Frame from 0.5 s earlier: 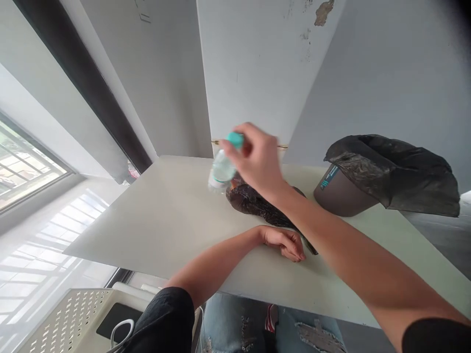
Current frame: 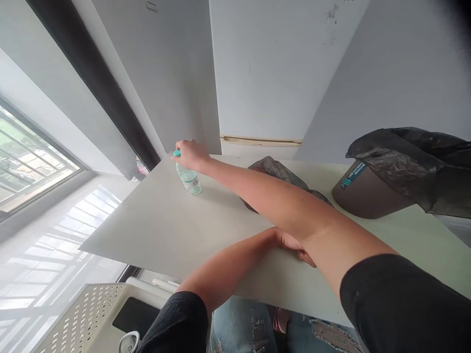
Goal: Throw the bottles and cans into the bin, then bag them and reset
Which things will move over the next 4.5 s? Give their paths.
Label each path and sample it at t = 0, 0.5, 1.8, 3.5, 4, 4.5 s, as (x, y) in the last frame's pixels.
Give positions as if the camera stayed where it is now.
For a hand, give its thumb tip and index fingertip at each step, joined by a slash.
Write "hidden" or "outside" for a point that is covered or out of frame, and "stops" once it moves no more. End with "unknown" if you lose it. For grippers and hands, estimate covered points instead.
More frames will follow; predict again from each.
black plastic bag: (276, 176) (276, 176) (279, 192) (282, 200) stops
clear bottle with teal cap: hidden hidden (304, 200) (166, 208) (163, 205) (168, 204)
right hand: (174, 157)/(179, 156) (181, 153)/(190, 146) (308, 198)/(307, 191) (151, 191)/(153, 190) (162, 195)/(151, 187) (329, 221)/(324, 222)

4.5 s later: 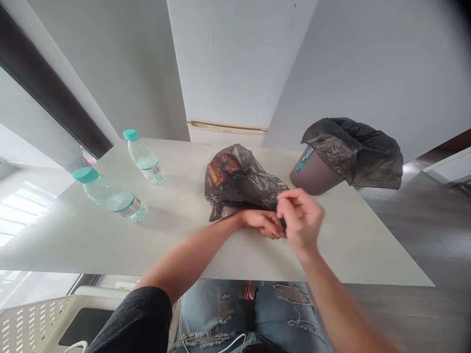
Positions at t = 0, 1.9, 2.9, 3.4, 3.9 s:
orange soda can: hidden (256, 185) (182, 167) (187, 170) (186, 169)
left hand: (281, 221)/(267, 216) (284, 244)/(262, 229) unknown
right hand: (282, 199)/(278, 200) (260, 181)/(258, 182) (191, 157)/(190, 156) (195, 160)/(197, 155) (261, 207)/(272, 220)

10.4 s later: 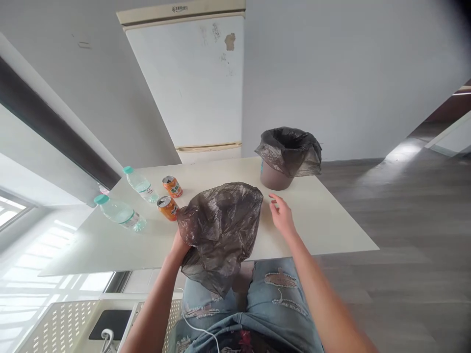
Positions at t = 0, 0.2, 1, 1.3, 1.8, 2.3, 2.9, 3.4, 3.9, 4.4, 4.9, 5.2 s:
black plastic bag: (221, 232) (219, 234) (235, 246) (236, 238) (227, 223) (229, 218) (220, 212) (222, 217) (223, 218) (229, 219) (236, 220) (233, 218)
left hand: (195, 225)/(194, 218) (194, 224)/(195, 215) (188, 217)/(193, 211) (199, 223)/(201, 210) (205, 227)/(212, 220) (195, 220)/(199, 210) (280, 227)/(270, 198) (237, 211)/(234, 197) (225, 209)/(221, 196) (244, 201)/(242, 191) (226, 200)/(224, 190) (242, 240)/(237, 216)
right hand: (268, 204)/(265, 198) (256, 200)/(254, 197) (268, 208)/(264, 209) (270, 205)/(267, 203) (270, 205)/(268, 207) (280, 203)/(275, 198) (266, 208)/(262, 197) (268, 208)/(261, 199) (270, 207)/(262, 197) (274, 206)/(267, 207) (282, 204)/(279, 211) (275, 204)/(270, 201)

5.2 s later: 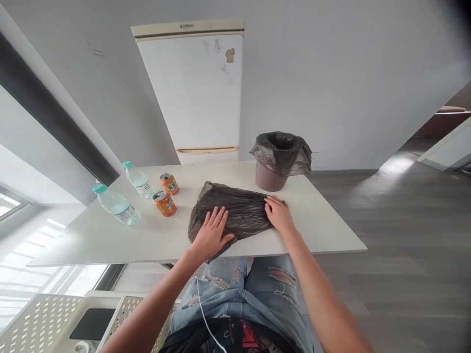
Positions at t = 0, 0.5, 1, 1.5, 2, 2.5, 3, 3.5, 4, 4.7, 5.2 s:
black plastic bag: (227, 215) (227, 215) (230, 218) (235, 225) (234, 217) (236, 218) (234, 213) (236, 214) (235, 214) (236, 213) (242, 216)
left hand: (233, 236)/(230, 212) (203, 240)/(204, 218) (187, 258)/(203, 250) (180, 249)/(188, 243) (199, 201)/(200, 196) (210, 207)/(212, 195) (249, 225)/(250, 210) (241, 205)/(245, 195) (237, 195)/(243, 189) (206, 191)/(210, 186) (214, 200)/(217, 196)
right hand: (268, 203)/(263, 201) (268, 204)/(265, 196) (261, 245)/(259, 229) (281, 247)/(275, 246) (263, 206)/(262, 207) (263, 214)/(257, 207) (259, 218)/(255, 209) (263, 218)/(265, 207) (266, 219)/(264, 207) (286, 215)/(286, 202) (291, 214)/(295, 217)

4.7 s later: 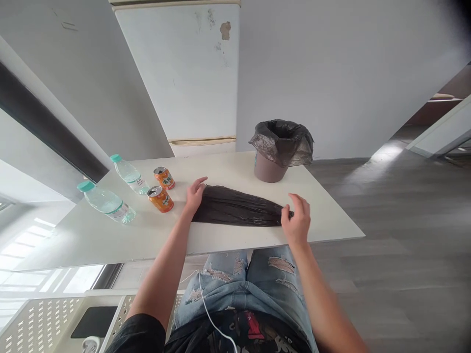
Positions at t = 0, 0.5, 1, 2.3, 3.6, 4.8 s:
black plastic bag: (237, 207) (243, 210) (248, 209) (232, 209) (239, 207) (232, 227)
left hand: (205, 185)/(208, 180) (213, 194)/(216, 191) (225, 201)/(229, 197) (226, 195)/(229, 190) (226, 199)/(231, 198) (203, 246)/(213, 238)
right hand: (288, 207)/(288, 194) (293, 206)/(297, 209) (295, 199)/(292, 194) (241, 202)/(238, 191) (256, 199)/(252, 194) (257, 236)/(252, 237)

